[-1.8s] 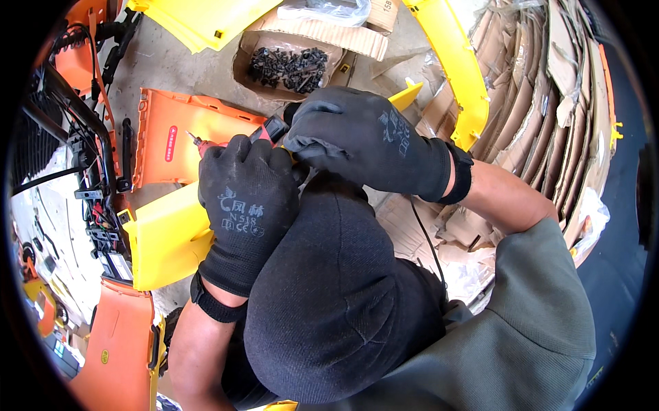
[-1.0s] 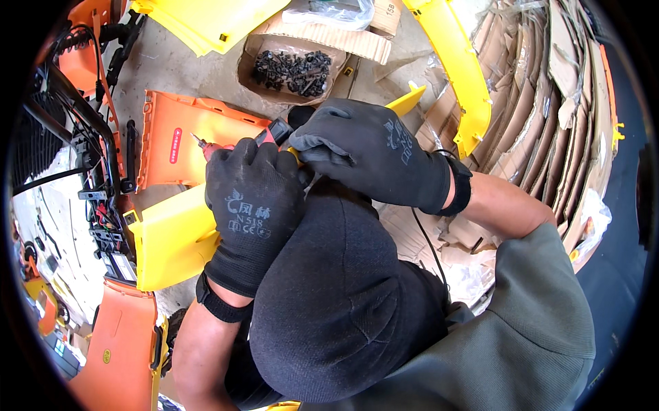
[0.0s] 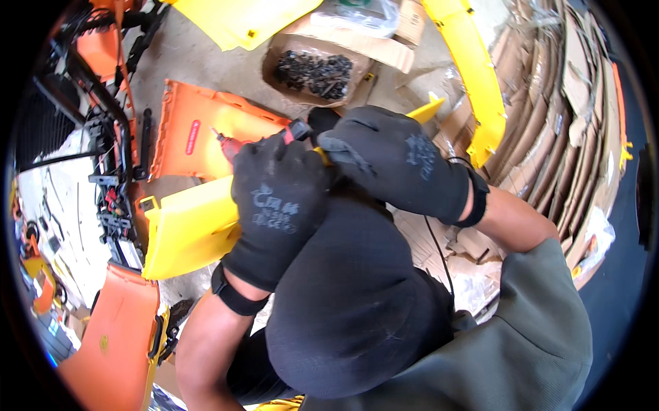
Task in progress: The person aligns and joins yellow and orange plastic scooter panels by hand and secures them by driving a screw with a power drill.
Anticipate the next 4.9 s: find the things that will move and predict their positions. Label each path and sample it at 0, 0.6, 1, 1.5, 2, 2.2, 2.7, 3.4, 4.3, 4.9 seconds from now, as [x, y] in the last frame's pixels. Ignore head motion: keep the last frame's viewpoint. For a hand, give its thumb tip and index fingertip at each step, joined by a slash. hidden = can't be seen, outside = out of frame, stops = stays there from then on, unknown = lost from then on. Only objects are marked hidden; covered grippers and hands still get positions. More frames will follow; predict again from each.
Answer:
large curved yellow scooter panel: [196, 221] [195, 222] [185, 226] [93, 206] [91, 245] [112, 314] [161, 272] [159, 261] stops
red power drill: [237, 148] [237, 148] [237, 148] [242, 170] [261, 161] [341, 158] outside outside outside outside
small black screw: hidden hidden [316, 148] hidden [66, 243] [109, 216] [245, 169] [270, 156] [248, 245] [244, 243]
left hand: [316, 170]/[303, 170] [320, 168]/[313, 169] [318, 172]/[294, 167] [52, 221]/[48, 195] [98, 254]/[86, 280] [145, 233]/[122, 254] [265, 199]/[236, 197] [272, 191]/[247, 177] [277, 188]/[249, 171] [272, 189]/[252, 175]
right hand: [343, 158]/[337, 143] [341, 161]/[343, 137] [387, 168]/[385, 146] [299, 156]/[286, 135] [300, 150]/[289, 131] [395, 163]/[378, 132] [528, 314]/[522, 237] [487, 279]/[460, 205] [506, 282]/[467, 302] [512, 263]/[429, 293]

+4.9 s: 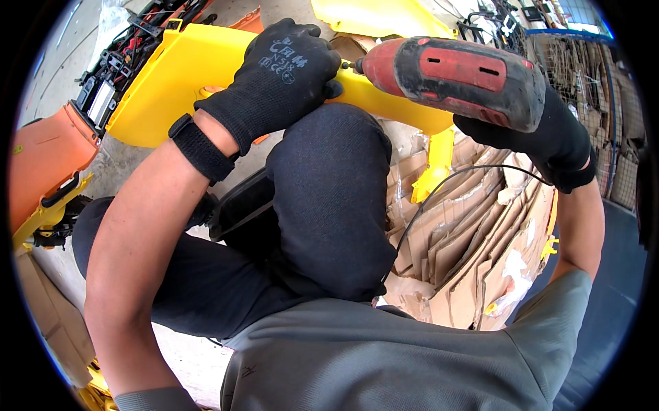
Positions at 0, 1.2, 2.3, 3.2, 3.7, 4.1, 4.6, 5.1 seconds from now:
large curved yellow scooter panel: [185, 77] [183, 79] [178, 36] [192, 99] [318, 64] [331, 100] [336, 138] [350, 174]
red power drill: [453, 80] [445, 72] [422, 144] [373, 198] hidden hidden hidden hidden
small black screw: [345, 65] [339, 67] hidden outside [351, 22] [353, 67] [355, 118] [363, 155]
left hand: [328, 84]/[325, 69] [328, 89]/[318, 74] outside outside [295, 78]/[283, 48] [305, 115]/[290, 98] [296, 173]/[285, 159] [305, 208]/[297, 198]
right hand: [469, 120]/[448, 81] [462, 118]/[437, 70] [417, 166]/[418, 156] [396, 118]/[401, 113] [422, 65]/[445, 33] [430, 103]/[441, 73] [414, 158]/[424, 132] [402, 189]/[416, 165]

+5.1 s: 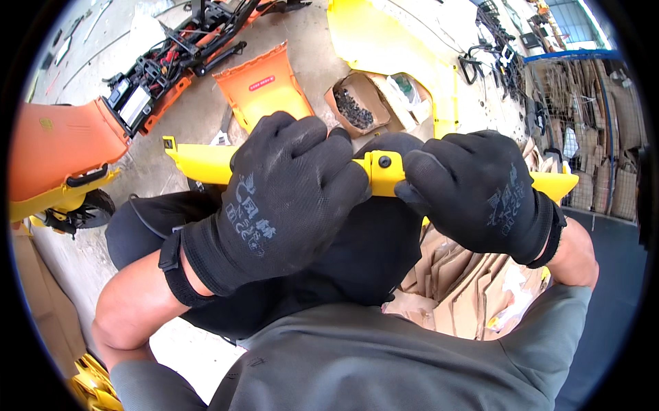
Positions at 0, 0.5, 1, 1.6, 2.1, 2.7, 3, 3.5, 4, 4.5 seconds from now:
large curved yellow scooter panel: [375, 175] [363, 129] [213, 46] [304, 39] [327, 49] [345, 60] [348, 59] [364, 51] [356, 34] outside
small black screw: [384, 161] [370, 93] hidden hidden hidden hidden hidden hidden hidden hidden
left hand: [339, 201]/[339, 188] [344, 121]/[337, 112] unknown
right hand: [411, 187]/[420, 168] [407, 127]/[415, 105] [390, 88]/[396, 34] [432, 53]/[436, 38] [461, 71]/[457, 61] [476, 71]/[475, 65] [476, 72]/[474, 66] [487, 74]/[482, 68] [481, 63]/[474, 59] [497, 4]/outside

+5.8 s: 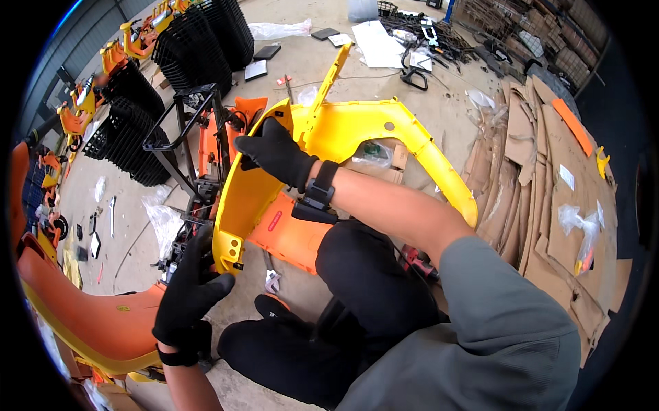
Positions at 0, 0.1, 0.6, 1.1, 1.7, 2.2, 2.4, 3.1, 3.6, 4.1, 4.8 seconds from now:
large curved yellow scooter panel: [247, 195] [248, 199] [222, 212] [211, 196] [191, 218] [185, 229] [179, 230] [185, 238] [186, 242] [185, 242] [176, 240]
orange panel with red label: [290, 232] [290, 232] [290, 232] [290, 232] [290, 232] [290, 232] [288, 229] [269, 223] [271, 228] [257, 221] [245, 232]
left hand: [230, 272]/[215, 227] [240, 267]/[222, 227] [198, 236]/[197, 233] [171, 260]/[169, 260] [154, 281]/[152, 273] [151, 294]/[151, 290] [148, 303]/[145, 297] [158, 295]/[158, 296] [155, 298]/[157, 299] [157, 296]/[159, 294] [154, 300]/[155, 296]
right hand: [238, 140]/[249, 137] [232, 149]/[245, 143] [206, 176]/[222, 163] [473, 146]/[470, 151] [407, 203]/[409, 206] [332, 231]/[337, 223] [328, 232]/[341, 221] [316, 211]/[312, 211] [319, 223]/[315, 218] [318, 216]/[303, 206] [296, 213]/[282, 213]

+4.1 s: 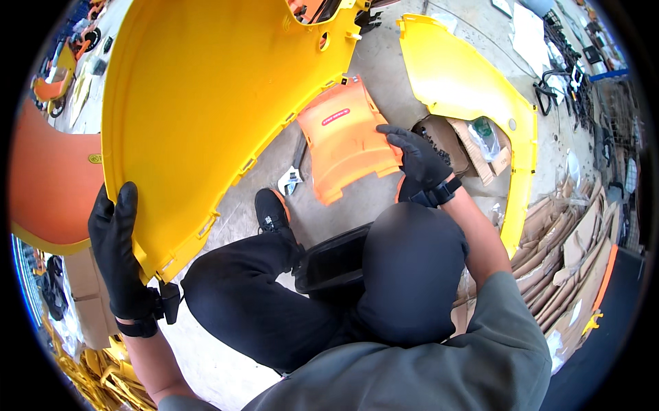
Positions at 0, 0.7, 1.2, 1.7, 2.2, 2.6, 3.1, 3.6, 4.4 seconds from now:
large curved yellow scooter panel: [206, 103] [191, 100] [193, 116] [220, 100] [241, 117] [247, 165] [279, 204] [318, 210] [375, 193]
orange panel with red label: [345, 139] [315, 146] [306, 152] [326, 138] [464, 156] [510, 150] [509, 143] [494, 152] [507, 178]
left hand: [124, 185]/[133, 172] [116, 198]/[125, 178] [134, 185]/[144, 169] [143, 175]/[155, 164] [158, 173]/[167, 155] [170, 216]/[178, 190] [234, 281]/[232, 221] [289, 285]/[282, 222] [363, 263]/[360, 210]
right hand: [392, 153]/[385, 132] [377, 138]/[355, 122] [373, 126]/[354, 107] [367, 129]/[352, 113] [481, 138]/[484, 121] [525, 147]/[527, 124] [527, 145]/[526, 126] [525, 154]/[523, 134] [517, 176]/[521, 162]

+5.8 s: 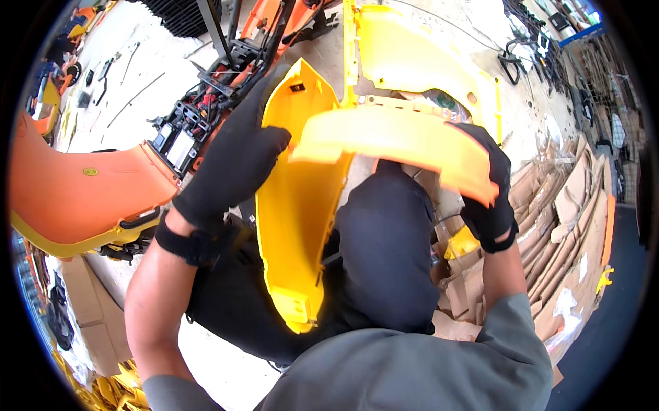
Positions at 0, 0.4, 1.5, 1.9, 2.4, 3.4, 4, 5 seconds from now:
large curved yellow scooter panel: [299, 195] [277, 185] [293, 228] [302, 225] [314, 228] [247, 211] [242, 138] [239, 130]
orange panel with red label: [396, 139] [402, 181] [386, 162] [389, 162] [392, 168] [399, 135] [424, 144] [421, 146]
left hand: [280, 137]/[290, 76] [248, 171]/[247, 100] [270, 209]/[270, 138] [281, 202]/[285, 137] [303, 205]/[305, 152] [209, 221]/[190, 146] [162, 171]/[140, 116] [192, 193]/[170, 126]
right hand: [451, 159]/[453, 131] [464, 192]/[461, 167] [435, 193]/[433, 154] [438, 199]/[432, 176] [417, 212]/[411, 193] [467, 128]/[447, 115] [503, 127]/[476, 111] [515, 129]/[486, 114]

